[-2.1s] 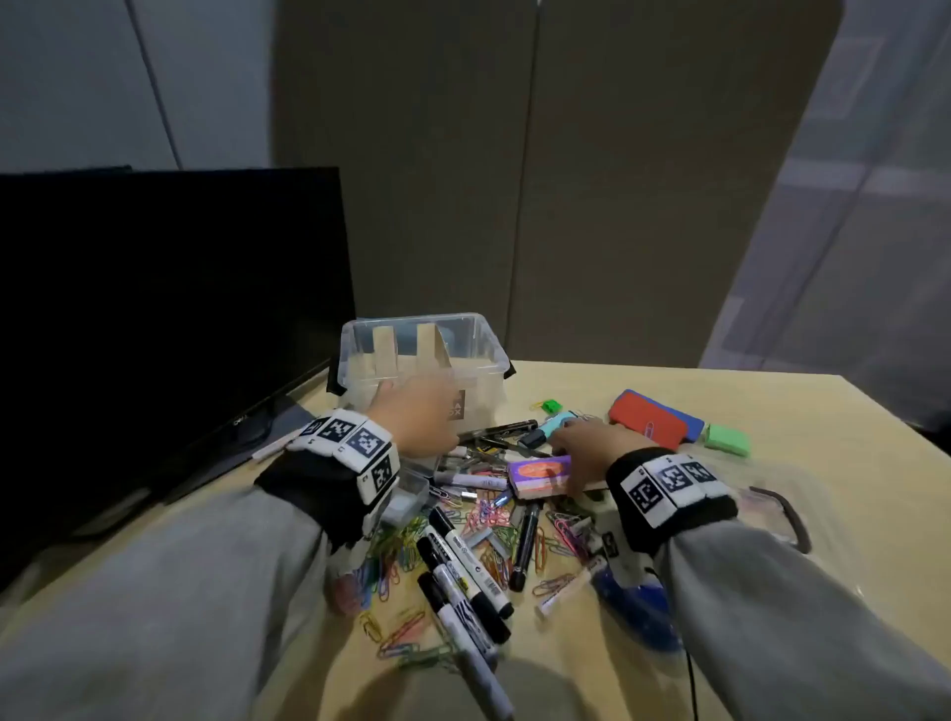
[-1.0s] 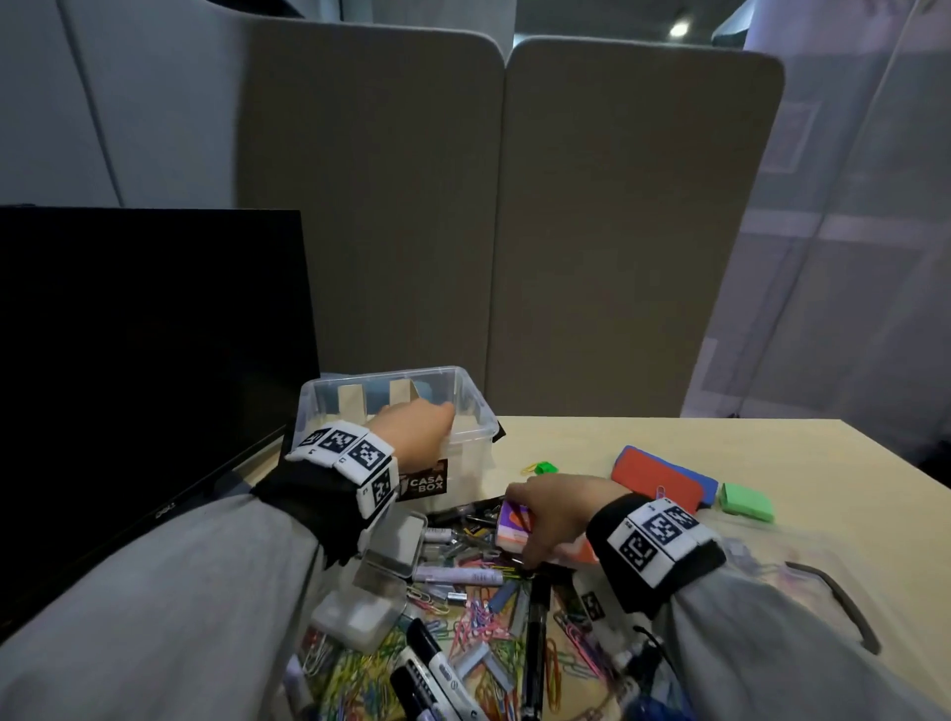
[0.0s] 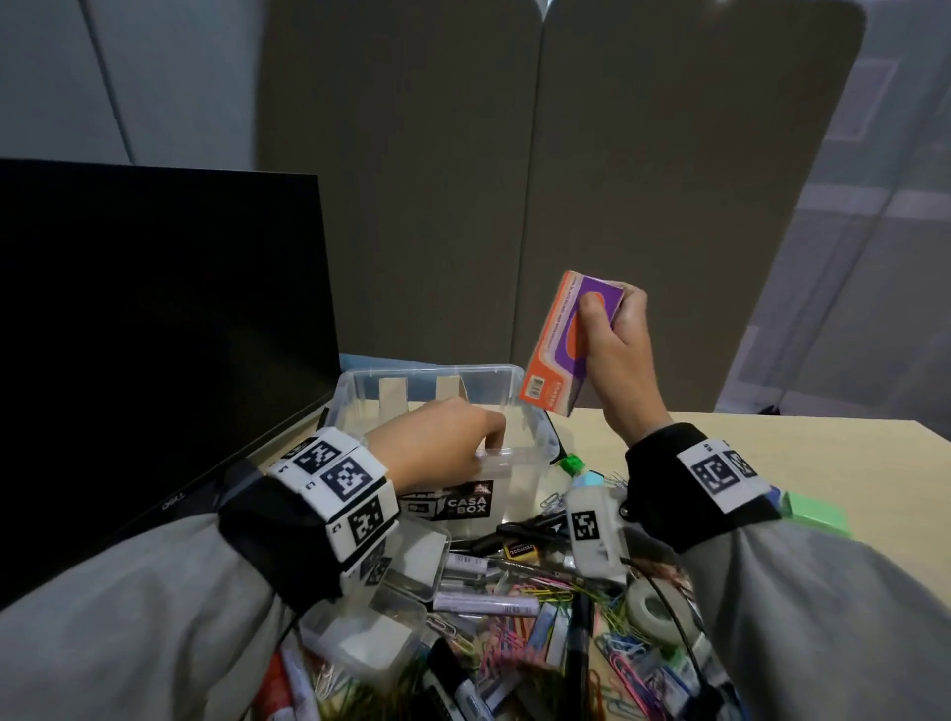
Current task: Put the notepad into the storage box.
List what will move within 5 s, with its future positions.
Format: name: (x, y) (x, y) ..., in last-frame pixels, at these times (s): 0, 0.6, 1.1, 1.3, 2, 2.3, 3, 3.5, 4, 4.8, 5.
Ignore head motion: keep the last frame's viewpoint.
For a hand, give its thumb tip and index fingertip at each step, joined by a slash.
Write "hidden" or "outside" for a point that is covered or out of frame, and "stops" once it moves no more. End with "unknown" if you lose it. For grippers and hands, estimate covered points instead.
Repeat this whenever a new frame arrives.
purple and orange notepad: (571, 342) (511, 385) (500, 416) (498, 417) (492, 387) stops
red notepad: (693, 487) (693, 487) (693, 487) (693, 487) (693, 487) (680, 481) (656, 444) (514, 367) (501, 421) (499, 430) (499, 430)
blue notepad: (754, 487) (754, 487) (754, 487) (754, 487) (754, 487) (754, 487) (754, 487) hidden hidden (674, 475) (668, 472)
left hand: (480, 449)/(498, 446) (501, 440)/(492, 427) (469, 414)/(442, 377) (468, 427)/(445, 387) (466, 437)/(446, 390) (465, 439)/(446, 398) (465, 437)/(448, 406) stops
right hand: (591, 294)/(599, 291) (521, 351)/(522, 333) (503, 384)/(505, 372) (502, 385)/(505, 375) (628, 394)/(617, 369) (680, 487)/(689, 487) (647, 419)/(650, 426) (526, 344)/(532, 319) (505, 404)/(504, 382) (692, 463)/(685, 445) (688, 494)/(688, 476)

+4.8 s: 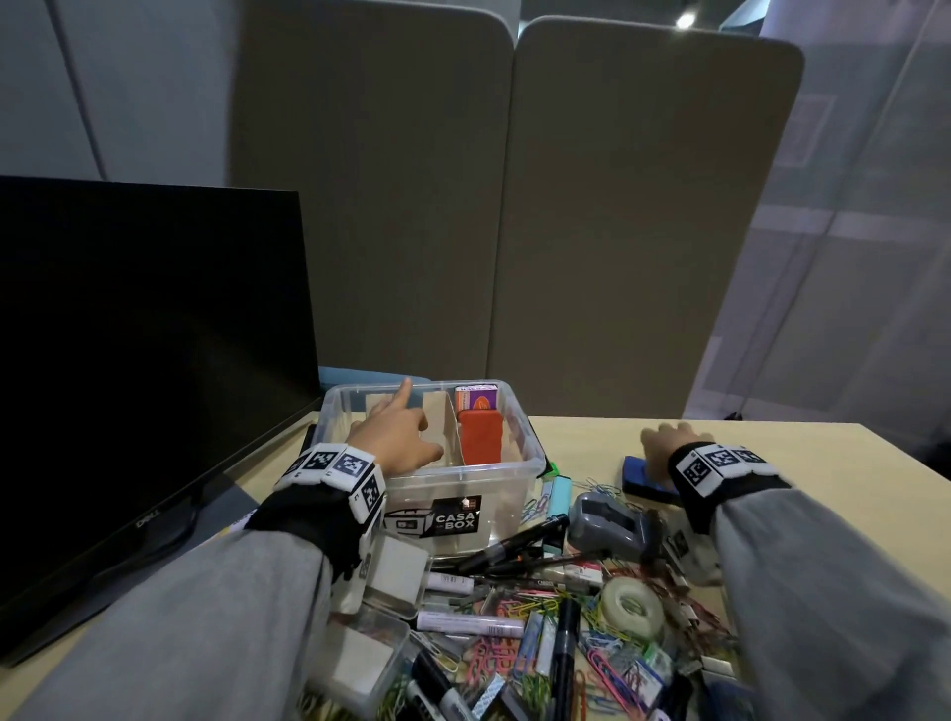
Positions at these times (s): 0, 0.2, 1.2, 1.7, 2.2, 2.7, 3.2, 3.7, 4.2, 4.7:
blue notepad: (645, 479) (639, 477) (545, 333) (501, 380) (482, 434) (486, 432) (514, 436) stops
left hand: (443, 447)/(429, 422) (443, 446)/(428, 421) (443, 447)/(429, 422) (443, 445)/(430, 421) (441, 447)/(430, 421) (442, 453)/(435, 425) (479, 443)/(491, 436) (483, 672)/(518, 656) (492, 655)/(531, 635) (479, 643)/(489, 655)
right hand: (661, 467)/(655, 450) (658, 496)/(658, 480) (525, 295)/(567, 277) (511, 343)/(507, 324) (487, 421)/(485, 408) (508, 420)/(505, 400) (536, 423)/(534, 406) (538, 430)/(538, 411) stops

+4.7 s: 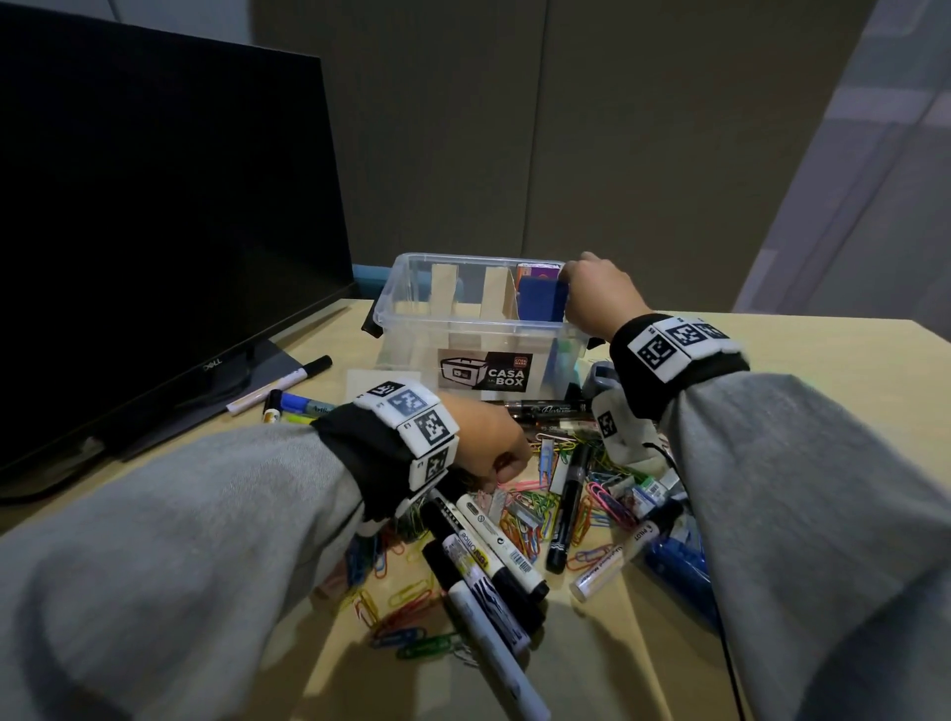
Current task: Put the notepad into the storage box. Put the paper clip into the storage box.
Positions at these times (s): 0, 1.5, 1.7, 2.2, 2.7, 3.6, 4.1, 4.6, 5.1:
bunch of pink paper clips: (503, 469) (503, 469) (503, 469) (512, 468) (520, 466) (501, 321) hidden hidden hidden
left hand: (493, 469)/(501, 478) (443, 294)/(434, 309) (483, 310)/(483, 312) (481, 490)/(542, 474) (509, 468)/(519, 467) (509, 323)/(513, 313) (431, 304)/(418, 298) (516, 474)/(544, 437) (496, 466)/(545, 464)

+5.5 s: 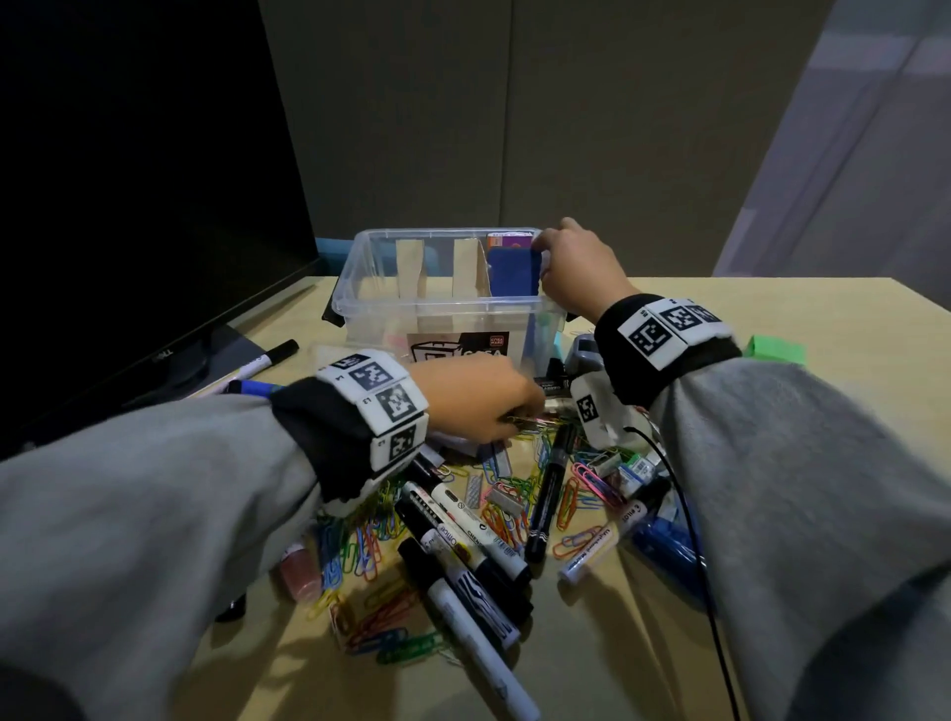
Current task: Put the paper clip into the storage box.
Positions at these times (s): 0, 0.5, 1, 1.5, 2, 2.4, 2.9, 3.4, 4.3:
small bunch of pale pink paper clips: hidden hidden (539, 401) (536, 379) (460, 285) hidden hidden hidden hidden
left hand: (519, 428)/(539, 414) (523, 447)/(528, 432) (538, 407)/(536, 397) (537, 384)/(533, 382) (477, 261)/(471, 259) (398, 257)/(386, 253) (522, 447)/(535, 419) (541, 507)/(543, 448) (531, 446)/(536, 433)

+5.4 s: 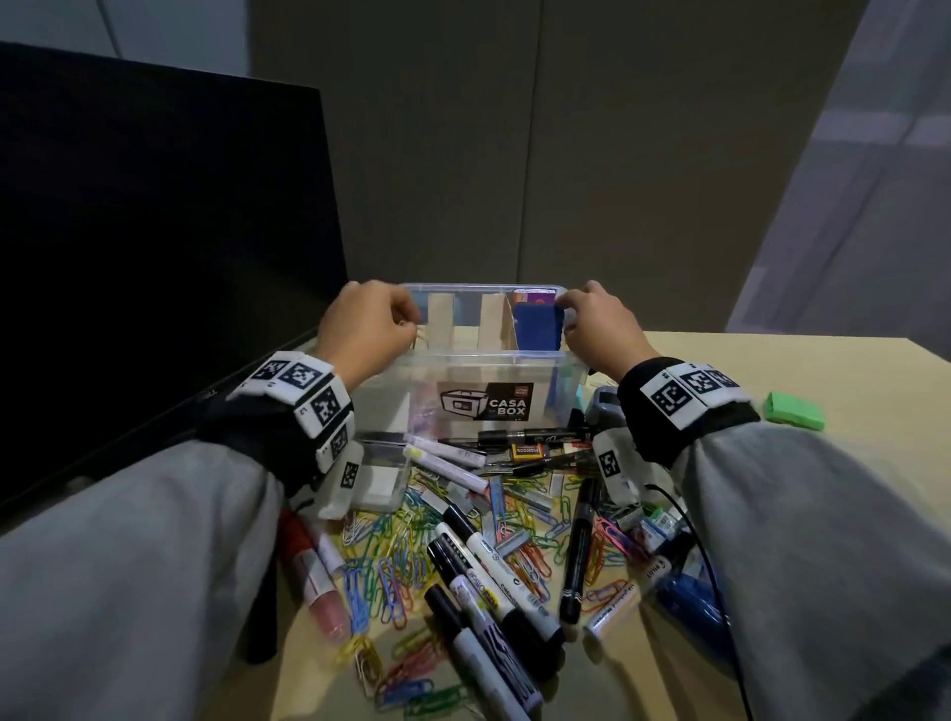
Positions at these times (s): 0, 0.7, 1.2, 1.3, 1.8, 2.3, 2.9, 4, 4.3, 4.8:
bunch of red and orange paper clips: (530, 569) (538, 562) (549, 524) (548, 521) (569, 433) (433, 293) hidden hidden hidden hidden
bunch of yellow and green paper clips: hidden hidden hidden hidden hidden (396, 537) (396, 537) (432, 509) (465, 463) (436, 326)
left hand: (411, 319)/(421, 323) (543, 587)/(575, 557) (541, 533)/(550, 525) (544, 522)/(551, 519) (573, 442)/(575, 426) (446, 287)/(440, 275) (489, 438)/(481, 412) (450, 509)/(456, 495) (478, 467)/(469, 456) (454, 324)/(448, 322)

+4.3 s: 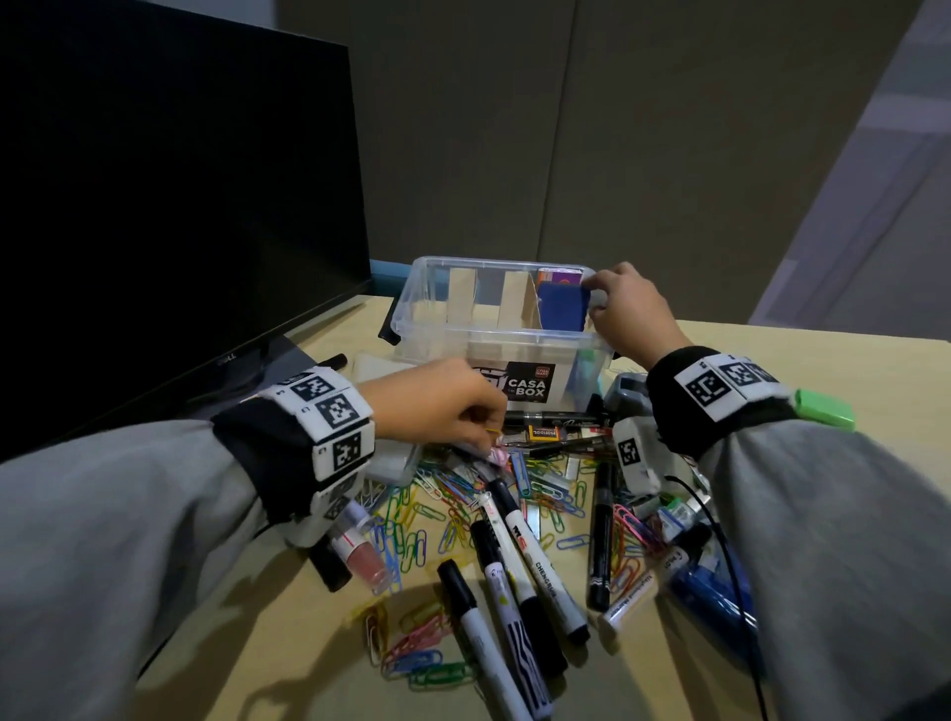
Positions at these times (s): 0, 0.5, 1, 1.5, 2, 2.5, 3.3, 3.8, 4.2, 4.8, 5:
bunch of yellow and green paper clips: (483, 442) (460, 301) hidden hidden hidden hidden hidden hidden hidden hidden hidden
bunch of mixed-color paper clips: hidden hidden hidden hidden hidden (459, 487) (463, 297) (447, 304) hidden hidden hidden
left hand: (495, 447)/(487, 435) (479, 300)/(473, 297) (451, 298)/(431, 297) (453, 478)/(454, 469) (459, 509)/(488, 469) (453, 496)/(458, 480) (475, 300)/(477, 293) (457, 301)/(442, 297) (493, 342)/(489, 333) (448, 549)/(475, 492) (462, 532)/(484, 492)

